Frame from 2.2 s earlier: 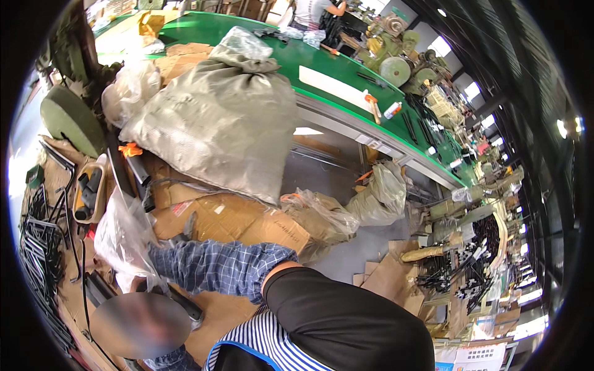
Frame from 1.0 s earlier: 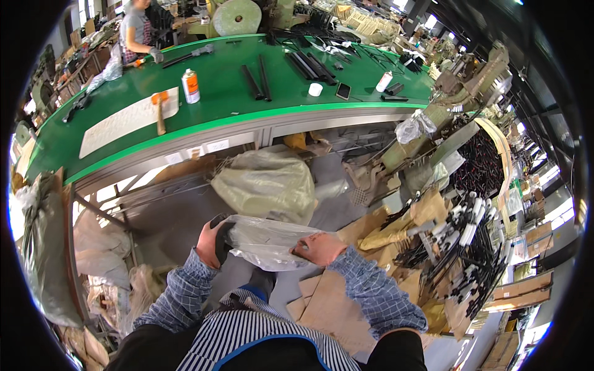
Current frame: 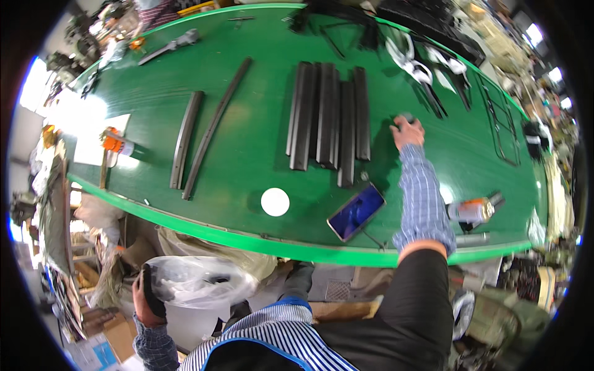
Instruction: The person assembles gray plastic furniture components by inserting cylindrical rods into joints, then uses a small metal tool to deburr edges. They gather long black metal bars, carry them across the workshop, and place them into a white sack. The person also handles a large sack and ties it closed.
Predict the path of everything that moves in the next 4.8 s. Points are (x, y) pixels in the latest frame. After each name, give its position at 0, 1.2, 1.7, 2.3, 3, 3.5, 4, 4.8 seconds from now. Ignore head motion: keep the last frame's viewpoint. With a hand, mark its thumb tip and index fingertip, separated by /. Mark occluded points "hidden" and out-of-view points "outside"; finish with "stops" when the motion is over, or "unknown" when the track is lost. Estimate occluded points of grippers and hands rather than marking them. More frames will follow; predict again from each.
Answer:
clear plastic bag of parts: (200, 281) (128, 343) (101, 330) (76, 312) (47, 292) (53, 288) stops
gray three-way plastic joint: (63, 287) (63, 287) (63, 287) (63, 287) (63, 287) (65, 284) (53, 268) (89, 166)
left hand: (155, 286)/(148, 264) (115, 349)/(114, 343) (100, 343)/(94, 337) (72, 330)/(72, 328) unknown
right hand: (398, 131)/(401, 118) (134, 343)/(134, 329) (99, 312)/(97, 311) (65, 291)/(65, 290) (39, 285)/(39, 284) (69, 287)/(62, 274) (53, 270)/(56, 267) (89, 173)/(96, 166)

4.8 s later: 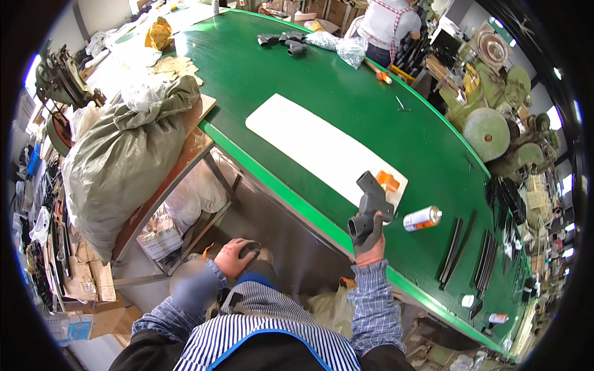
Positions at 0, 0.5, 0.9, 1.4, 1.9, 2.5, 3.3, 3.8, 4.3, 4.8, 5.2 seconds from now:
gray three-way plastic joint: (371, 206) (337, 129) (335, 132) (323, 68) (323, 110) (320, 105) (316, 99) stops
gray three-way plastic joint: (296, 48) (296, 48) (296, 47) (316, 66) (311, 106) (311, 92) (312, 73) (312, 73) (310, 79) (313, 80) (320, 70)
gray three-way plastic joint: (268, 40) (268, 40) (268, 40) (268, 40) (266, 39) (288, 40) (308, 99) (286, 122) (293, 113) (292, 107) (286, 101)
left hand: (254, 256)/(253, 244) (279, 89)/(278, 86) (302, 62)/(299, 51) (303, 77)/(305, 73) (263, 40)/(272, 44) (275, 49)/(294, 55) (301, 112)/(313, 111) (276, 130)/(278, 111) (285, 123)/(280, 109) (286, 117)/(277, 104) (284, 112)/(270, 95)
right hand: (374, 219)/(373, 210) (335, 135)/(344, 139) (333, 136)/(341, 146) (331, 70)/(329, 77) (327, 119)/(331, 121) (296, 36)/(302, 26) (326, 85)/(322, 72) (328, 93)/(329, 87) (311, 80)/(314, 74) (315, 82)/(312, 76) (302, 98)/(306, 91)

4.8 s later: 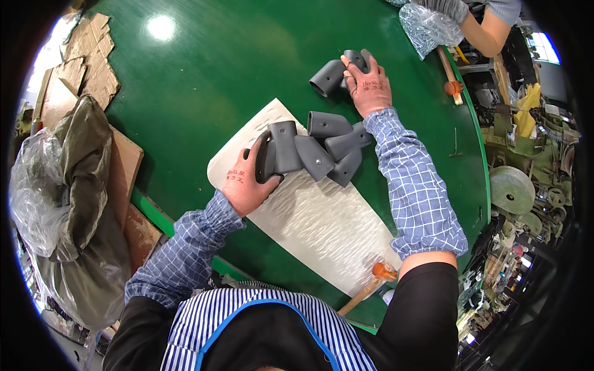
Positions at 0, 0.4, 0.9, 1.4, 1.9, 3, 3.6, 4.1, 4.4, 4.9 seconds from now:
gray three-way plastic joint: (343, 74) (369, 77) stops
gray three-way plastic joint: (290, 151) (280, 159) (323, 212) (350, 221) (359, 198) (335, 126) (317, 148) (291, 154) (307, 153) (264, 313)
metal T-handle wrench: (456, 148) (456, 148) (456, 148) (456, 148) (456, 148) (449, 146) (370, 175) (338, 171) (395, 164) (310, 294)
left hand: (276, 179)/(262, 137) (274, 187)/(245, 141) (301, 233)/(306, 199) (326, 244)/(327, 203) (341, 223)/(342, 177) (313, 135)/(304, 118) (303, 155)/(296, 137) (269, 159)/(256, 123) (312, 159)/(314, 125) (270, 282)/(311, 281)
right hand: (346, 76)/(343, 59) (316, 175)/(328, 156) (346, 227)/(357, 218) (358, 219)/(377, 216) (363, 197)/(385, 197) (448, 148)/(449, 149) (379, 186)/(382, 182) (345, 179)/(350, 179) (377, 170)/(371, 157) (319, 341)/(319, 294)

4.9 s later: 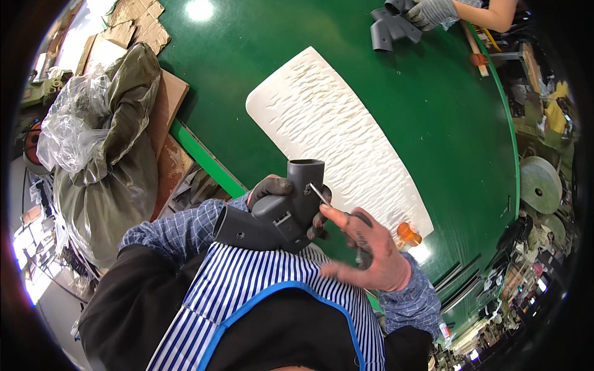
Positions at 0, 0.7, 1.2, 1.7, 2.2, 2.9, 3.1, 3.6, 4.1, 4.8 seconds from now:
gray three-way plastic joint: (277, 215) (254, 240) (301, 257) (312, 231) (314, 181) (290, 228) (287, 235) (278, 234) (281, 245) (275, 241)
metal T-handle wrench: (327, 202) (315, 222) (389, 257) (368, 241) (373, 149) stops
left hand: (288, 185)/(330, 197) (267, 211)/(309, 224) (325, 251)/(335, 233) (314, 181)/(329, 178) (319, 178)/(317, 140) (305, 236)/(316, 215) (303, 235)/(310, 217) (295, 227)/(292, 217) (296, 243)/(299, 222) (272, 267)/(285, 231)
right hand: (330, 262)/(336, 203) (329, 258)/(323, 237) (355, 248)/(343, 232) (357, 248)/(359, 233) (358, 175)/(370, 168) (305, 246)/(312, 226) (299, 250)/(301, 233) (287, 253)/(292, 240) (291, 264)/(296, 248) (288, 256)/(287, 242)

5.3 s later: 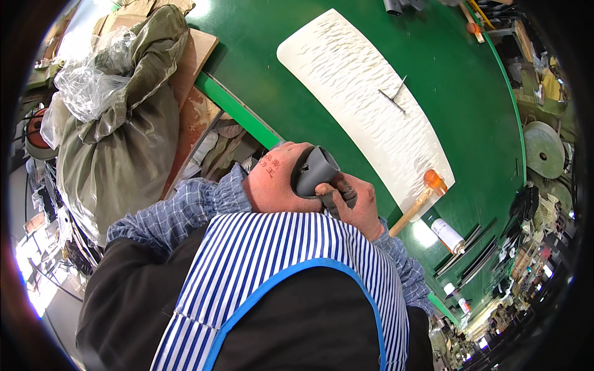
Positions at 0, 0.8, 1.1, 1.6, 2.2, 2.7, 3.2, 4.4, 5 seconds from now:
gray three-way plastic joint: (316, 174) (331, 177) (324, 171) (317, 161) (320, 166) (343, 136) outside hidden hidden
left hand: (317, 203)/(318, 157) (335, 195)/(342, 153) (332, 184)/(337, 145) (328, 146)/(334, 127) (337, 134)/(353, 120) (339, 168)/(348, 117) outside (338, 147)/(357, 126) (415, 256)/(428, 250)
right hand: (319, 190)/(326, 183) (371, 138)/(348, 147) (377, 139)/(359, 136) (326, 177)/(337, 160) (348, 139)/(349, 109) (363, 97)/(357, 90) (428, 162)/(421, 160) (439, 216)/(448, 224) (431, 226)/(447, 225)

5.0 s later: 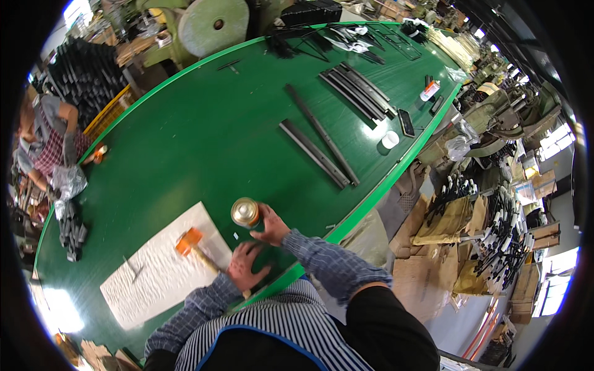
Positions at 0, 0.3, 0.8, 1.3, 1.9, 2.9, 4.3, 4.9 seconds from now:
short wide black metal bar: (314, 153) (314, 153) (314, 153) (309, 154) (300, 142) (285, 135) outside outside
long curved black metal bar: (323, 133) (323, 133) (323, 133) (323, 133) (319, 129) (335, 128) outside outside
left hand: (267, 269)/(264, 248) (323, 212)/(323, 193) (359, 103)/(336, 101) (320, 168)/(302, 147) (296, 136)/(287, 139) (276, 125)/(288, 115) outside outside
right hand: (254, 227)/(257, 199) (345, 114)/(357, 99) (368, 98)/(372, 90) (349, 102)/(355, 90) (331, 155)/(327, 139) (343, 146)/(333, 140) outside outside

